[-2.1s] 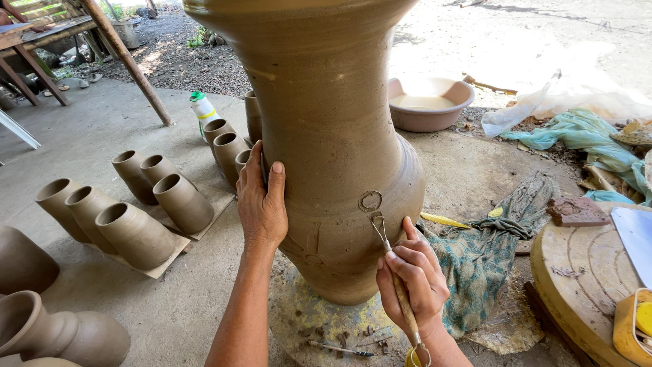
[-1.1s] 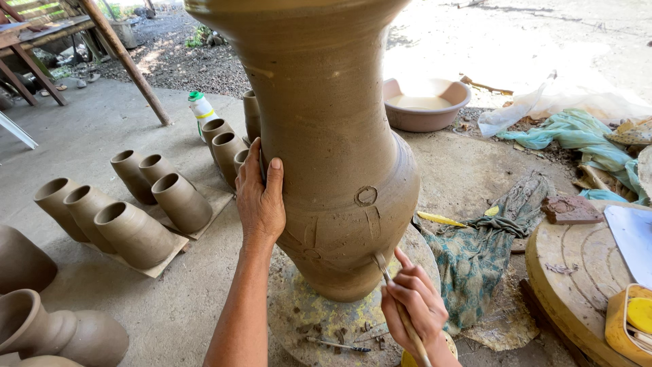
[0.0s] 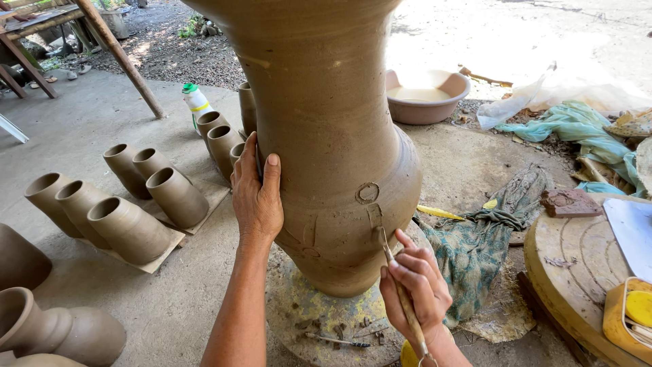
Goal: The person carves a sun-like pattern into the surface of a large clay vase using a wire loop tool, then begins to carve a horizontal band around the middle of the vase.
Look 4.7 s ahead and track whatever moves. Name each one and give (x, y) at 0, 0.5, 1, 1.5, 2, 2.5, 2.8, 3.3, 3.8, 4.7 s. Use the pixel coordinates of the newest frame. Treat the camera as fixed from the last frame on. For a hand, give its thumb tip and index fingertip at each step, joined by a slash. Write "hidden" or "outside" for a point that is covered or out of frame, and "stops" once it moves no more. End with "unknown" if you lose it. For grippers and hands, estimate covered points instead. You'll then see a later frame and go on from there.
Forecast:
wire loop tool with wooden handle: (405, 304) (452, 343) (513, 186) (415, 148) (402, 153) (390, 153) (383, 154) (382, 149) (386, 151) (395, 167)
left hand: (274, 159)/(253, 137) (380, 313)/(371, 286) (336, 274)/(318, 287) (322, 185)/(261, 138) (289, 176)/(253, 145) (298, 164)/(253, 130) (295, 164)/(253, 131) (310, 177)/(254, 131) (320, 177)/(257, 133) (312, 176)/(249, 129)
right hand: (383, 261)/(391, 264) (396, 329)/(406, 318) (442, 206)/(442, 188) (384, 180)/(385, 167) (379, 177)/(378, 162) (371, 176)/(371, 160) (369, 177)/(367, 160) (368, 173)/(367, 156) (371, 170)/(370, 157) (373, 178)/(370, 170)

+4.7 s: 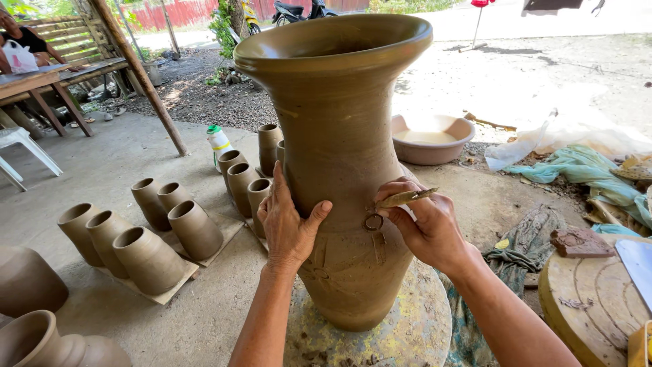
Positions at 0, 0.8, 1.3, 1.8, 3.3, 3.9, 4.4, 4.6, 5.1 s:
wire loop tool with wooden handle: (404, 198) (435, 170) (474, 205) (402, 187) (397, 179) (399, 157) (441, 250) (476, 194) (455, 197)
left hand: (330, 204)/(275, 164) (336, 204)/(279, 164) (337, 239)/(335, 244) (295, 199)/(279, 174) (334, 204)/(286, 170) (336, 206)/(288, 171) (369, 255)/(361, 252) (305, 231)/(303, 239) (298, 186)/(279, 164)
right hand: (384, 208)/(382, 200) (391, 164)/(391, 163) (411, 215)/(412, 215) (383, 204)/(384, 195) (382, 196)/(380, 187) (380, 174)/(379, 164) (391, 261)/(397, 254) (436, 211)/(447, 199) (417, 210)/(428, 199)

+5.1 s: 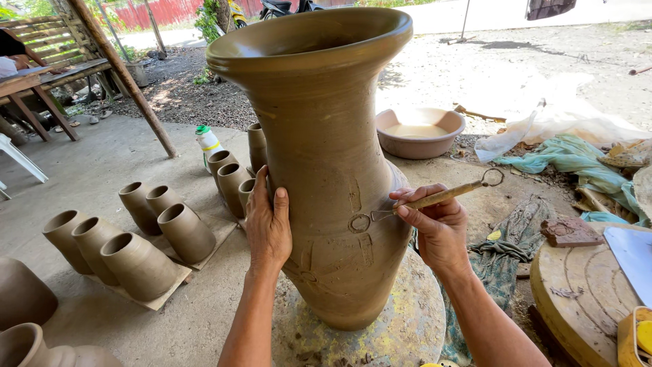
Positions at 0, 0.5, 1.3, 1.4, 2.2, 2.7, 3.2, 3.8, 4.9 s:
wire loop tool with wooden handle: (440, 197) (438, 199) (440, 193) (441, 193) (507, 203) (435, 309) (450, 260) (446, 220) (446, 201)
left hand: (281, 190)/(262, 168) (285, 189)/(262, 168) (301, 200)/(264, 168) (301, 200)/(264, 169) (301, 199)/(261, 170) (358, 291)/(356, 258) (295, 231)/(258, 196) (326, 232)/(270, 204) (343, 239)/(280, 204)
right hand: (403, 211)/(413, 199) (396, 212)/(409, 200) (401, 207)/(414, 194) (403, 205)/(416, 193) (467, 201)/(475, 198) (384, 305)/(387, 293) (406, 244)/(407, 229) (407, 213)/(409, 214) (417, 199)/(414, 200)

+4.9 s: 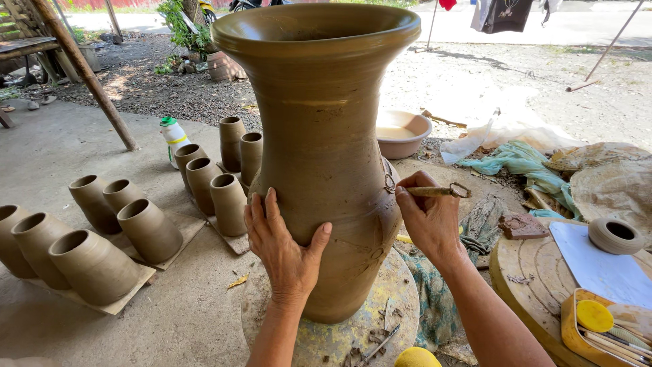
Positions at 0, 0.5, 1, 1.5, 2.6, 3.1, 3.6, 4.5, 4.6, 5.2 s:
wire loop tool with wooden handle: (429, 192) (422, 197) (423, 208) (461, 259) (443, 232) (432, 247) (425, 280) (483, 253) (449, 221) (378, 173)
left hand: (332, 226)/(269, 191) (355, 242)/(274, 199) (360, 237)/(278, 199) (353, 242)/(276, 202) (317, 240)/(263, 205) (281, 238)/(255, 202) (264, 233)/(249, 198) (310, 279)/(289, 281) (302, 250)/(267, 225) (331, 225)/(262, 178)
right hand: (402, 189)/(399, 191) (395, 192)/(395, 190) (393, 198)/(392, 199) (416, 255)/(407, 257) (418, 216)/(417, 208) (404, 230)/(406, 221) (398, 251)/(402, 247) (432, 250)/(426, 245) (411, 225)/(408, 219) (353, 197)/(361, 188)

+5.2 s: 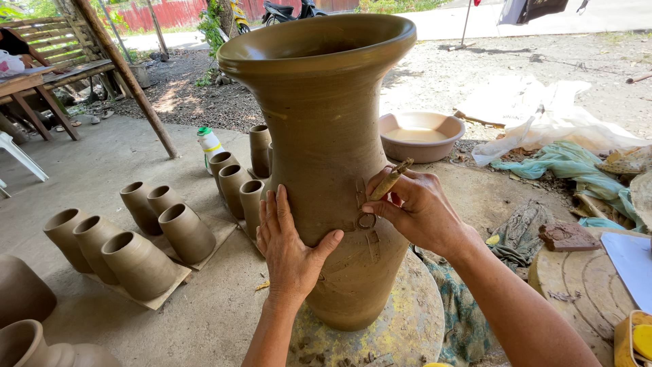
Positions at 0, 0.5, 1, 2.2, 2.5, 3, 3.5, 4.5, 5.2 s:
wire loop tool with wooden handle: (388, 182) (383, 173) (385, 171) (383, 171) (386, 174) (385, 168) (379, 158) (459, 239) (454, 274)
left hand: (345, 233)/(279, 188) (344, 234)/(279, 188) (343, 235)/(279, 188) (345, 233)/(281, 188) (345, 233)/(281, 188) (344, 233)/(280, 188) (345, 232)/(281, 188) (335, 283)/(330, 287) (301, 207)/(269, 178)
right hand: (364, 207)/(372, 197) (362, 198)/(367, 188) (363, 197)/(372, 192) (360, 195)/(369, 190) (362, 198)/(370, 193) (361, 190)/(370, 181) (359, 179)/(368, 170) (410, 257)/(412, 258) (407, 252)/(416, 251)

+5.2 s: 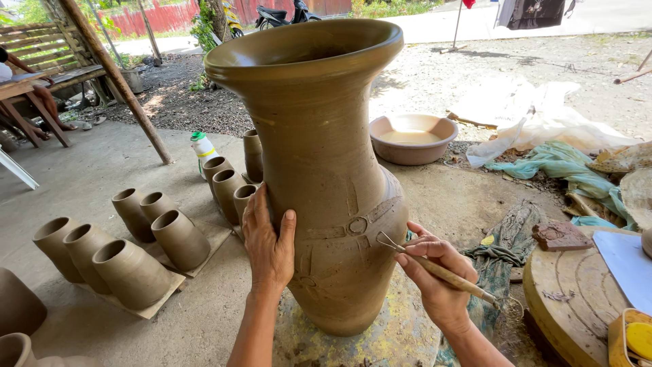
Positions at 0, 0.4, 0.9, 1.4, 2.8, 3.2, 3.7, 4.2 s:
wire loop tool with wooden handle: (448, 276) (437, 270) (434, 272) (429, 275) (458, 345) (497, 282) (505, 287) (480, 255)
large clay vase: (321, 179) (322, 172) (322, 170) (326, 167) (327, 175) stops
left hand: (293, 211)/(261, 182) (290, 210)/(254, 189) (287, 211)/(258, 189) (285, 205)/(259, 184) (373, 335)/(372, 334) (396, 350)/(389, 339) (388, 331)/(375, 310) (374, 316)/(360, 282)
right hand: (401, 255)/(410, 254) (391, 249)/(403, 248) (386, 248)/(398, 248) (389, 246)/(397, 251) (398, 355)/(394, 339) (459, 290)/(452, 282) (460, 289)/(451, 282) (447, 266)/(448, 253)

